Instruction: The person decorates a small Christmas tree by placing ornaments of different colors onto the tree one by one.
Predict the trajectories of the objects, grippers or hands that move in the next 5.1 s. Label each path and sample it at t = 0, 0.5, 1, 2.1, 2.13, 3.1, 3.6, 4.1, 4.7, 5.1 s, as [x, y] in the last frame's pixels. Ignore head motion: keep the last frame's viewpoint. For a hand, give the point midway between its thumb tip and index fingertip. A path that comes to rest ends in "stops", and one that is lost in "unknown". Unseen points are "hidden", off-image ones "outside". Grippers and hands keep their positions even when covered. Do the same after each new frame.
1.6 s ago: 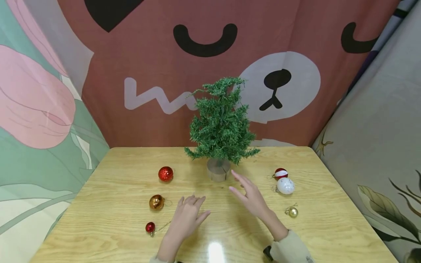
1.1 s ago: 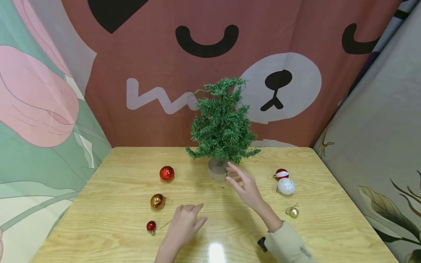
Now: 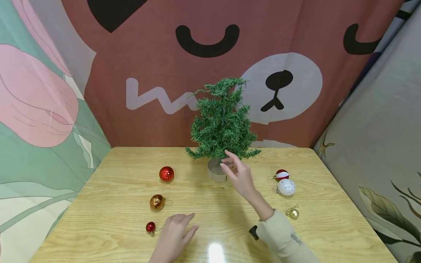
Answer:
small dark red ball ornament: [151, 227] [151, 227] [151, 227] [151, 227] [151, 227] [151, 227] [150, 226] [153, 226] [154, 227] [155, 220]
left hand: [198, 222] [188, 227] [174, 230] [148, 224] [148, 224] [148, 225] [150, 225] [152, 225] [154, 226] [156, 220]

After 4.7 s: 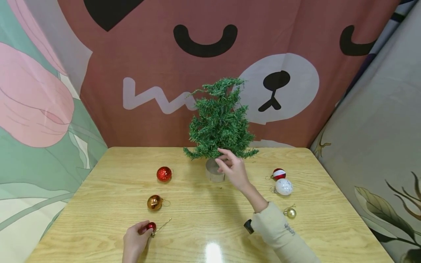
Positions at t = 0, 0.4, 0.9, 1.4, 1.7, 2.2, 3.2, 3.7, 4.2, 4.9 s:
small dark red ball ornament: [151, 227] [153, 220] [160, 210] [169, 198] [175, 192] [182, 186] [191, 173] [198, 166] [200, 161] [203, 155]
left hand: [151, 227] [153, 220] [160, 209] [170, 198] [176, 192] [183, 185] [192, 171] [200, 164] [202, 160] [205, 154]

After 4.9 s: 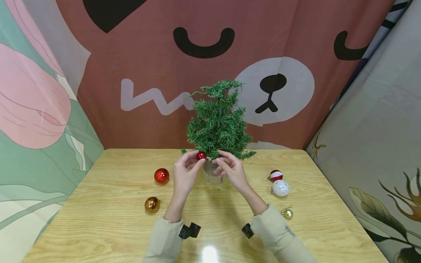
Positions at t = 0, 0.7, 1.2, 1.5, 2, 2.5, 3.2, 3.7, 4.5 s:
small dark red ball ornament: [201, 156] [203, 156] [201, 155] [200, 155] [201, 156] [202, 156] [201, 162] [201, 167] [207, 172]
left hand: [204, 155] [205, 154] [203, 154] [202, 155] [204, 154] [204, 154] [205, 159] [204, 166] [210, 171]

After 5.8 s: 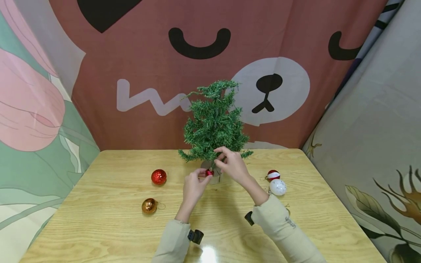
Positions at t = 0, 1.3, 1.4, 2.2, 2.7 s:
left hand: [211, 173] [204, 183] [204, 184] [199, 191] [193, 194]
right hand: [216, 156] [212, 154] [210, 154] [204, 136] [209, 121]

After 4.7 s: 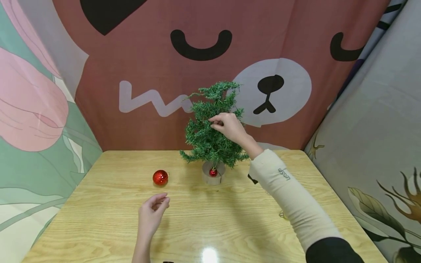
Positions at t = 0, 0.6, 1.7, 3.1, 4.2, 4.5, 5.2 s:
shiny bronze ball ornament: [150, 206] [150, 206] [150, 206] [152, 205] [150, 203] [152, 201] [155, 197]
left hand: [170, 197] [158, 201] [148, 201] [150, 205] [148, 202] [150, 201] [153, 198]

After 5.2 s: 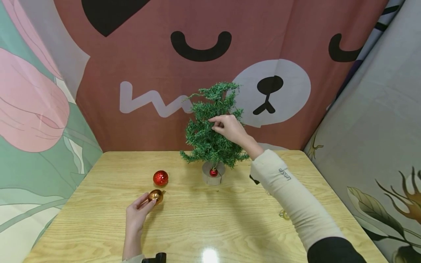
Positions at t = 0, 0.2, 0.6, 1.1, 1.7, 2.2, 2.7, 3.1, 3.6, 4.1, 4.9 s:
shiny bronze ball ornament: [156, 197] [157, 196] [159, 192] [162, 183] [171, 172] [174, 165] [176, 158] [178, 153] [182, 144] [188, 140] [192, 136]
left hand: [153, 198] [155, 197] [157, 193] [160, 184] [167, 173] [171, 166] [174, 158] [175, 152] [179, 142] [186, 137] [189, 135]
right hand: [211, 124] [212, 124] [212, 123] [210, 123] [209, 123] [210, 123] [209, 122] [209, 123] [209, 123] [206, 121] [200, 126]

